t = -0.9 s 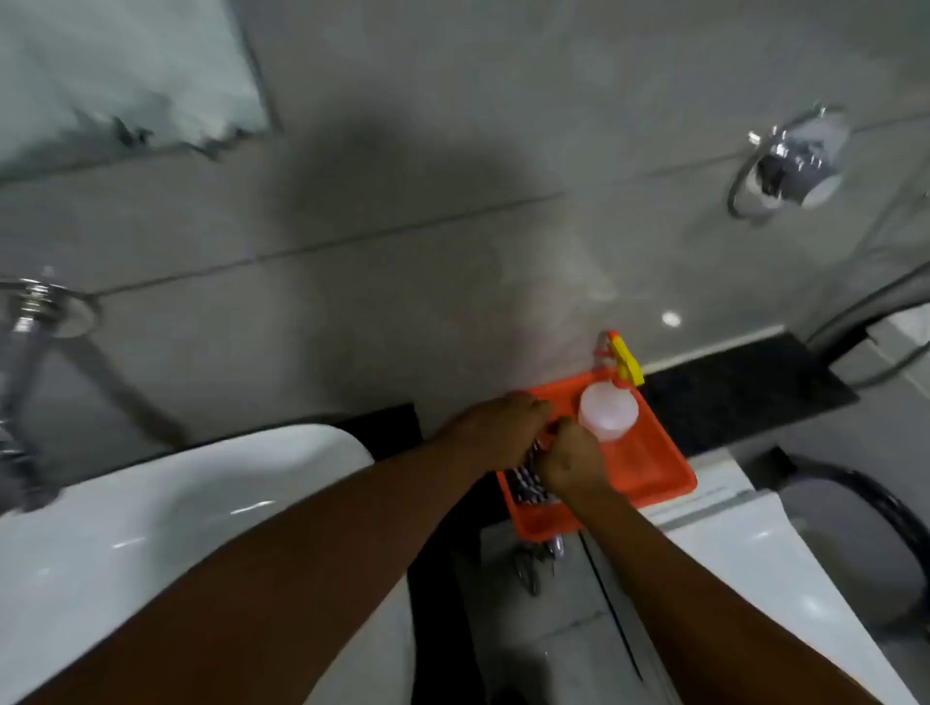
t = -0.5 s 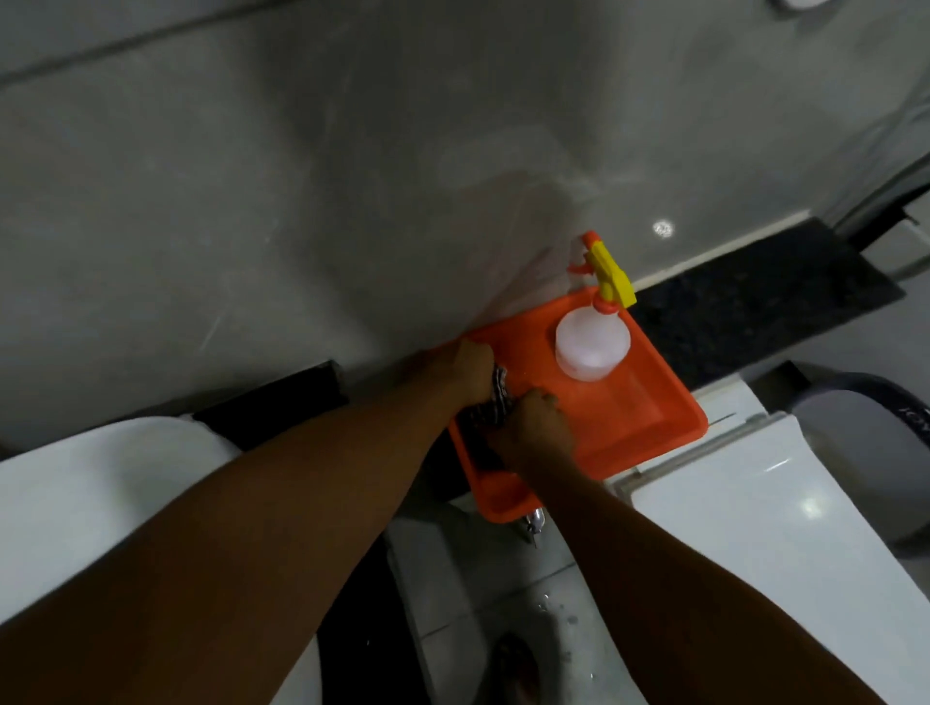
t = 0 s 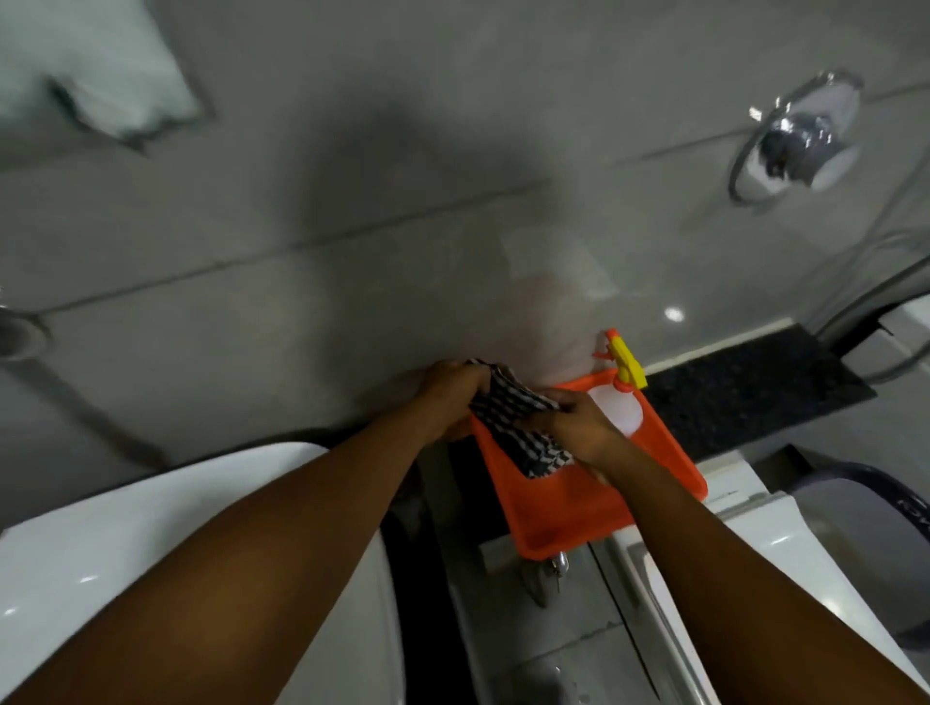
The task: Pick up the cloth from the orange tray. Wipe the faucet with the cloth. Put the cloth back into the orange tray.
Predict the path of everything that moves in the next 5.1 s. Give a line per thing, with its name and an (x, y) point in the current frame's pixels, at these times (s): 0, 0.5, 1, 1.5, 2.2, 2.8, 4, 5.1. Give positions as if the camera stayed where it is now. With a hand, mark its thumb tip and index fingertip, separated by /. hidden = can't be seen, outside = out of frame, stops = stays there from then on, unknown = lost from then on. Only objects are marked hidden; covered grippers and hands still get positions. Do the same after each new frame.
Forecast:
black and white checkered cloth: (514, 423) (65, 346) outside outside outside outside (61, 584) (529, 463)
left hand: (485, 390)/(488, 392) outside/(3, 328) outside outside outside outside (25, 598)/(28, 553) (513, 426)/(513, 429)
right hand: (521, 427)/(521, 409) (88, 342)/(85, 315) outside (116, 302)/(21, 213) (106, 309)/(24, 221) (101, 306)/(13, 214) (13, 618)/(77, 557) (531, 489)/(540, 492)

